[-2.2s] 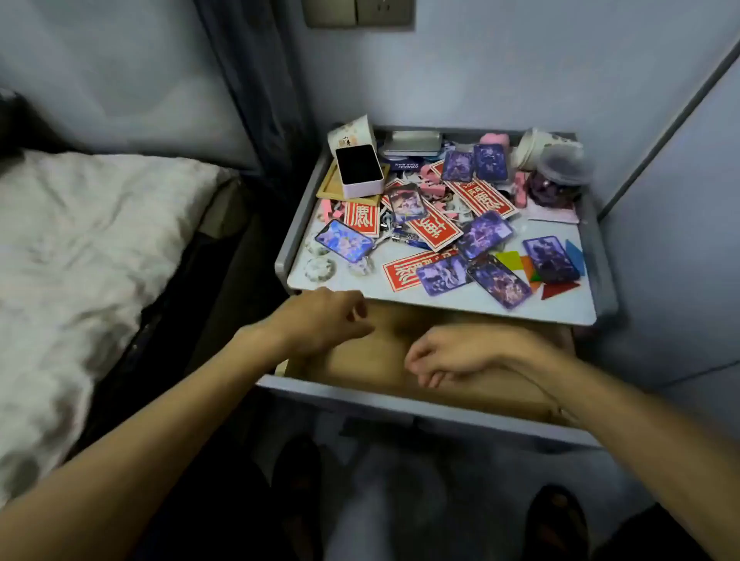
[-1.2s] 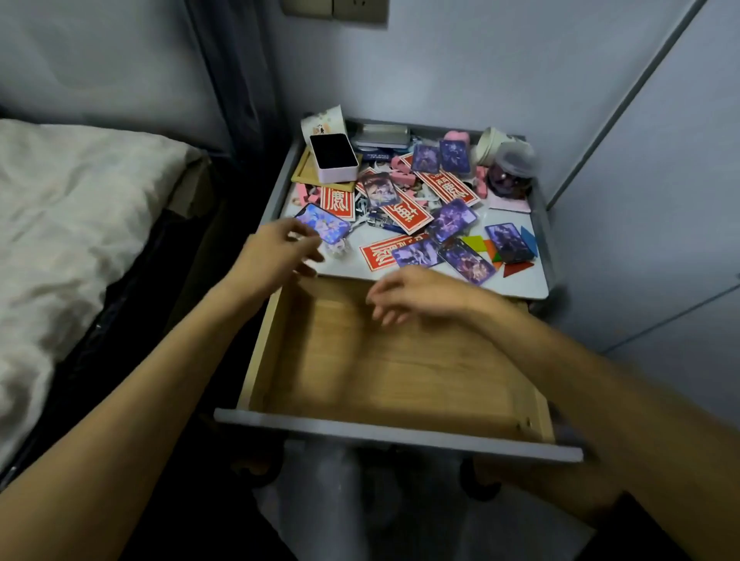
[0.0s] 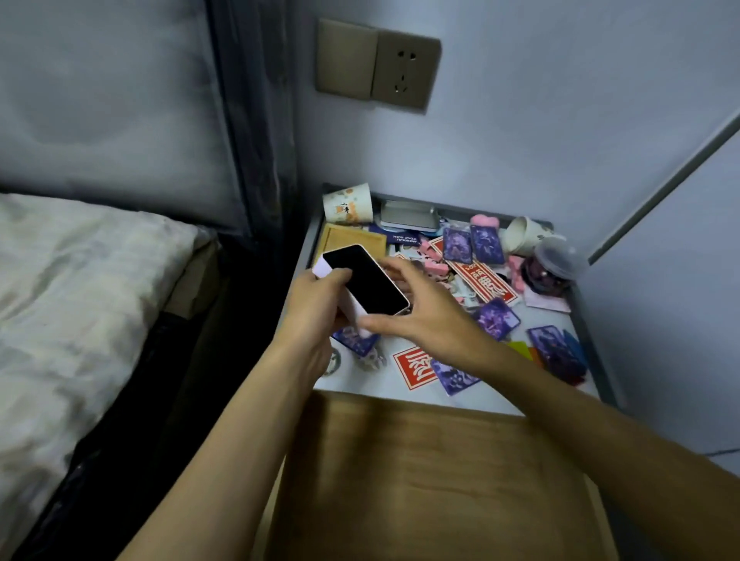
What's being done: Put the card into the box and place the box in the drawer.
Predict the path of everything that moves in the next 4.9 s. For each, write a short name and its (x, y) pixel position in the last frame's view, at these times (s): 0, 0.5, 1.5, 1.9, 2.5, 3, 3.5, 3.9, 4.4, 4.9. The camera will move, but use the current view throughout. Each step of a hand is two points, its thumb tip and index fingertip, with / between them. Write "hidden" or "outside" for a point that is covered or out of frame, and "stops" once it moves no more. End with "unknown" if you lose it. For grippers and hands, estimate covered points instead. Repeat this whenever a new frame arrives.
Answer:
white tin box: (362, 287) (372, 281) (357, 281) (366, 282) (371, 293) (355, 288) (300, 266) (289, 267) stops
light purple picture card: (458, 244) (458, 244) (469, 238) (403, 262) (367, 281) hidden hidden hidden hidden hidden
blue-purple picture card: (487, 244) (481, 237) (476, 234) (432, 243) (395, 266) (358, 280) (299, 262) (287, 262) stops
pink and purple picture card: (415, 283) (415, 283) (415, 283) hidden hidden hidden (412, 274) (417, 262) (363, 321) (363, 314)
bright blue picture card: (355, 339) (355, 339) (355, 339) (355, 339) (355, 339) (355, 339) (355, 339) (355, 339) (355, 339) (351, 320)
red paper banner with characters: (439, 307) (439, 307) (439, 307) (439, 307) (439, 307) (439, 307) (439, 307) (418, 272) (444, 273) (444, 273)
left hand: (347, 271)/(350, 272) (357, 268)/(353, 265) (345, 274)/(343, 267) (356, 261)/(362, 261) (367, 273)/(368, 269) (360, 275)/(359, 272) (297, 257)/(298, 256) (288, 258)/(289, 254) stops
right hand: (359, 319)/(372, 263) (467, 244)/(497, 230) (472, 233)/(490, 215) (423, 247)/(430, 220) (397, 259)/(388, 246) (369, 271)/(364, 245) (398, 289)/(424, 250) (413, 278)/(428, 250) (360, 331)/(370, 311) (358, 324)/(370, 308)

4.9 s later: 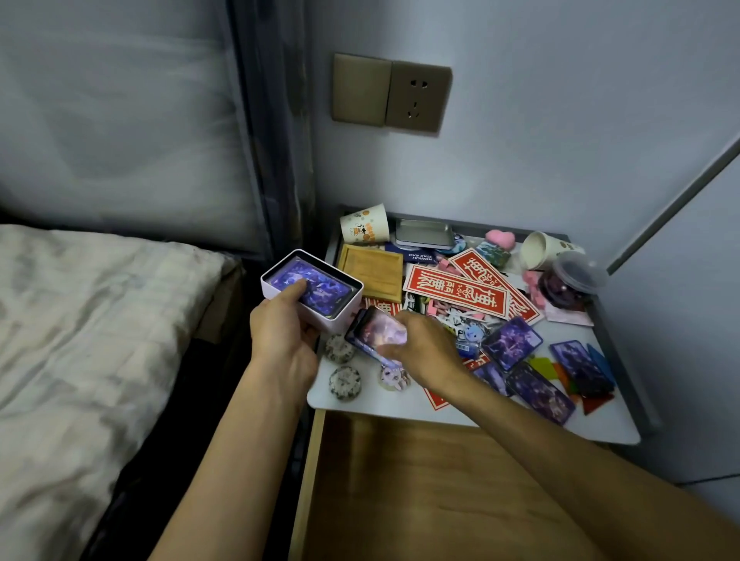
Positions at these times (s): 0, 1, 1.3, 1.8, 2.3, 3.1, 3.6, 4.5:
white tin box: (312, 290) (389, 315) (385, 315) (408, 329) (405, 327) (408, 316) (413, 318) (428, 335)
blue-purple picture card: (311, 286) (384, 315) (380, 314) hidden hidden hidden hidden hidden
pink and purple picture card: (384, 334) (423, 304) (422, 288) (408, 307) (406, 320) (408, 312) (413, 314) (427, 332)
bright blue picture card: (372, 341) (447, 306) (432, 292) (422, 343) (416, 332) hidden hidden hidden
violet picture card: (511, 342) (511, 342) (511, 342) (511, 342) (511, 342) (509, 341) (544, 339) (560, 364)
dark purple picture card: (540, 392) (540, 392) (540, 392) (540, 392) (540, 392) (540, 392) (540, 392) (533, 377)
left hand: (312, 284)/(314, 281) (403, 307)/(384, 297) (396, 297)/(379, 293) (398, 297)/(404, 307) (405, 314)/(405, 310) (407, 313)/(404, 303) (414, 315)/(408, 306) (430, 330)/(425, 319)
right hand: (379, 344)/(390, 327) (428, 305)/(428, 295) (444, 296)/(437, 298) (417, 289)/(409, 281) (414, 300)/(399, 282) (492, 351)/(534, 316) (543, 327)/(531, 309) (531, 363)/(541, 323)

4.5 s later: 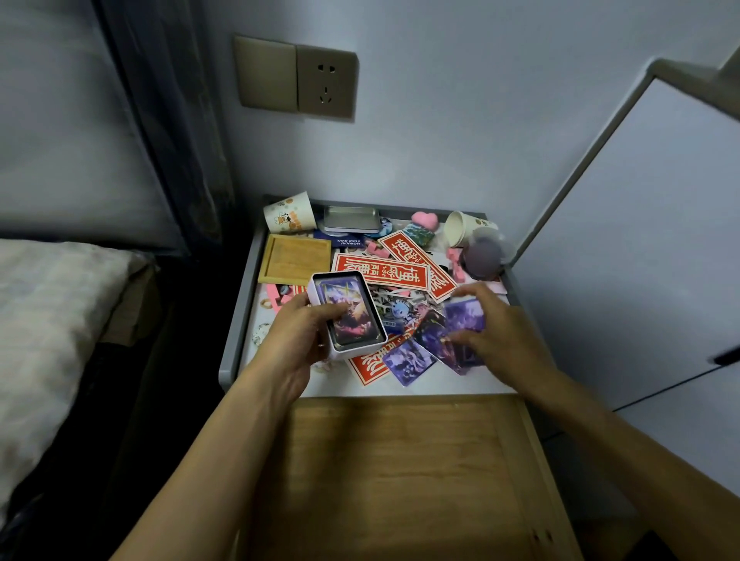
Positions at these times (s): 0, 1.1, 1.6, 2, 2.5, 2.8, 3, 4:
white tin box: (347, 313) (382, 350) (402, 372) (406, 369) (385, 352) (374, 346) (372, 344) (344, 334)
pink and purple picture card: (348, 311) (377, 351) hidden hidden hidden hidden hidden hidden
violet picture card: (465, 327) (425, 345) (425, 359) (413, 366) (391, 350) (382, 344) (379, 342) (352, 331)
dark purple picture card: (443, 341) (406, 338) (409, 362) (411, 370) hidden hidden hidden hidden
indigo picture card: (495, 330) (495, 330) (495, 330) (495, 330) (489, 319) (486, 323) (484, 315) (406, 364)
left hand: (347, 309)/(345, 299) (382, 342)/(381, 334) (403, 352)/(402, 345) (407, 354)/(401, 347) (382, 343)/(382, 338) (372, 337)/(370, 334) (371, 335)/(368, 333) (345, 323)/(342, 321)
right hand: (443, 329)/(450, 293) (427, 324)/(426, 328) (408, 342)/(407, 324) (396, 349)/(410, 327) (467, 311)/(486, 298) (474, 322)/(499, 303) (476, 313)/(490, 294) (405, 384)/(401, 346)

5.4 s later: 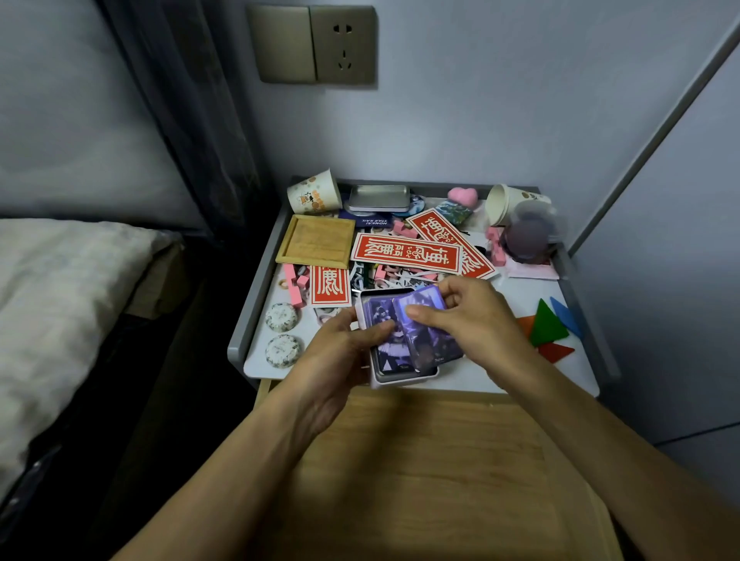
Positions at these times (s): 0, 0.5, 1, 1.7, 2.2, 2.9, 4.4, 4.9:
white tin box: (397, 338) (401, 342) (391, 339) (392, 340) (384, 331) (294, 270) (370, 324) (340, 307)
tin lid with picture: (379, 198) (379, 198) (379, 198) (379, 198) (379, 198) (364, 197) (445, 321) (462, 335)
indigo picture card: (428, 326) (402, 338) (391, 334) (392, 334) (384, 326) (279, 256) (373, 320) (338, 305)
left hand: (394, 331)/(396, 316) (399, 332)/(401, 319) (388, 327)/(394, 321) (376, 316)/(386, 326) (378, 315)/(384, 311) (288, 258)/(298, 258) (365, 315)/(368, 308) (338, 297)/(338, 295)
right hand: (408, 308)/(420, 304) (399, 319)/(415, 303) (393, 366)/(376, 292) (390, 367)/(380, 290) (386, 358)/(371, 291) (374, 207)/(382, 202) (455, 313)/(443, 291) (440, 309)/(429, 312)

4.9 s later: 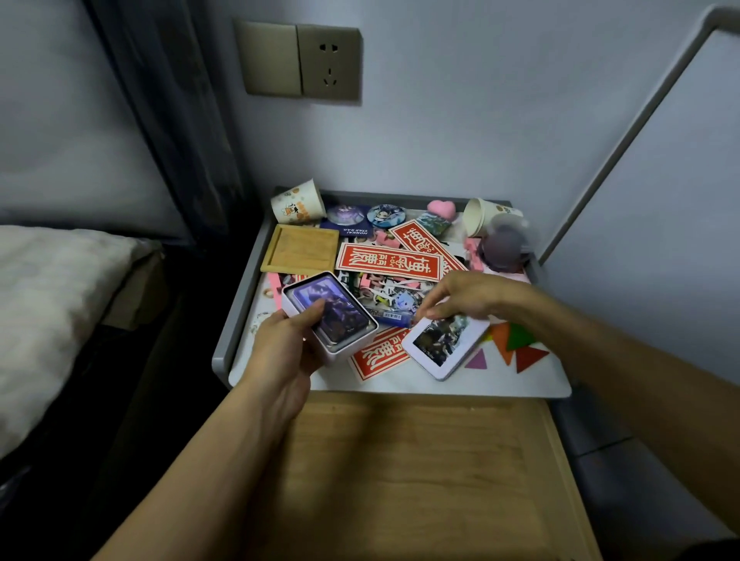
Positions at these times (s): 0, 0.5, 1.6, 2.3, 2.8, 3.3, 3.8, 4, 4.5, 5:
white tin box: (328, 315) (334, 312) (379, 347) (384, 342) (368, 336) (360, 379) (331, 440) (331, 482) (297, 432) (297, 428)
tin lid with picture: (445, 340) (430, 328) (402, 320) (389, 330) (369, 329) (360, 377) (331, 438) (330, 480) (296, 429) (297, 425)
indigo picture card: (330, 311) (335, 307) (376, 342) hidden hidden hidden hidden hidden hidden hidden
left hand: (327, 305)/(326, 303) (333, 300)/(333, 298) (381, 332)/(389, 320) (354, 307)/(394, 313) (350, 311)/(371, 308) (345, 304)/(332, 346) (301, 364)/(281, 397) (256, 425)/(230, 437) (225, 455)/(227, 466) (232, 445)/(227, 458)
right hand: (424, 315)/(414, 318) (403, 312)/(449, 281) (386, 316)/(400, 283) (365, 348)/(400, 283) (364, 340)/(386, 295) (384, 365)/(372, 363) (361, 445)/(354, 455) (354, 467)/(358, 484) (318, 427)/(327, 441) (316, 425)/(328, 425)

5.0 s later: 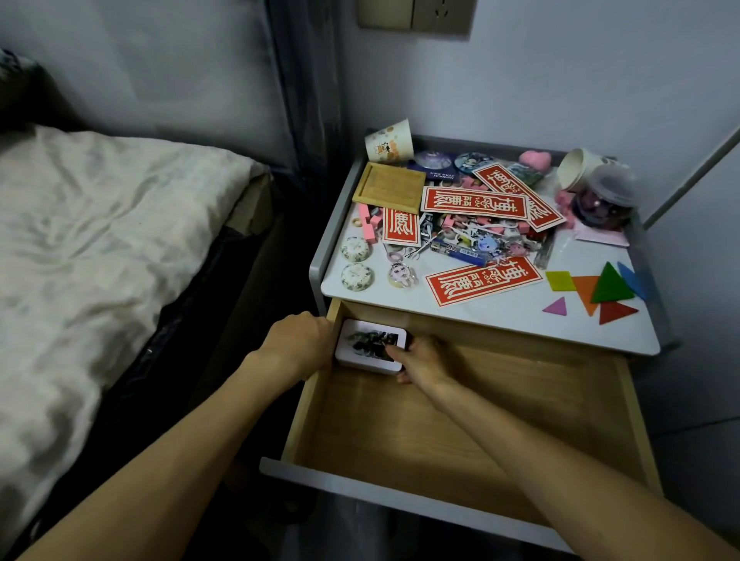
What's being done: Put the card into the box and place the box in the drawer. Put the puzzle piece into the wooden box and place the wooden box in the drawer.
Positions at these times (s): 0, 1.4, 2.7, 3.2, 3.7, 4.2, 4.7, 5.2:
white tin box: (370, 347) (370, 322) stops
tin lid with picture: (370, 344) (369, 321) stops
square wooden tray: (390, 187) (372, 179) (487, 271) (489, 272) (490, 273) (488, 271) (492, 266) (485, 269)
orange triangle puzzle piece: (586, 291) (586, 291) (586, 291) (585, 298) (583, 281) (547, 245) (508, 284) (495, 291)
green triangle puzzle piece: (610, 286) hidden (606, 284) (597, 289) (592, 278) (584, 231) (532, 270) (540, 258)
left hand: (320, 342)/(316, 350) (358, 211)/(368, 215) (482, 293)/(482, 275) (484, 294)/(483, 278) (486, 295)/(485, 283) (478, 274)/(486, 271) (494, 282)/(492, 271) (479, 283)/(474, 260)
right hand: (387, 347)/(396, 351) (395, 187)/(393, 175) (579, 276)/(621, 281) (565, 281)/(592, 263) (571, 292)/(588, 261) (547, 233)/(551, 222) (502, 267)/(506, 265) (529, 258)/(542, 234)

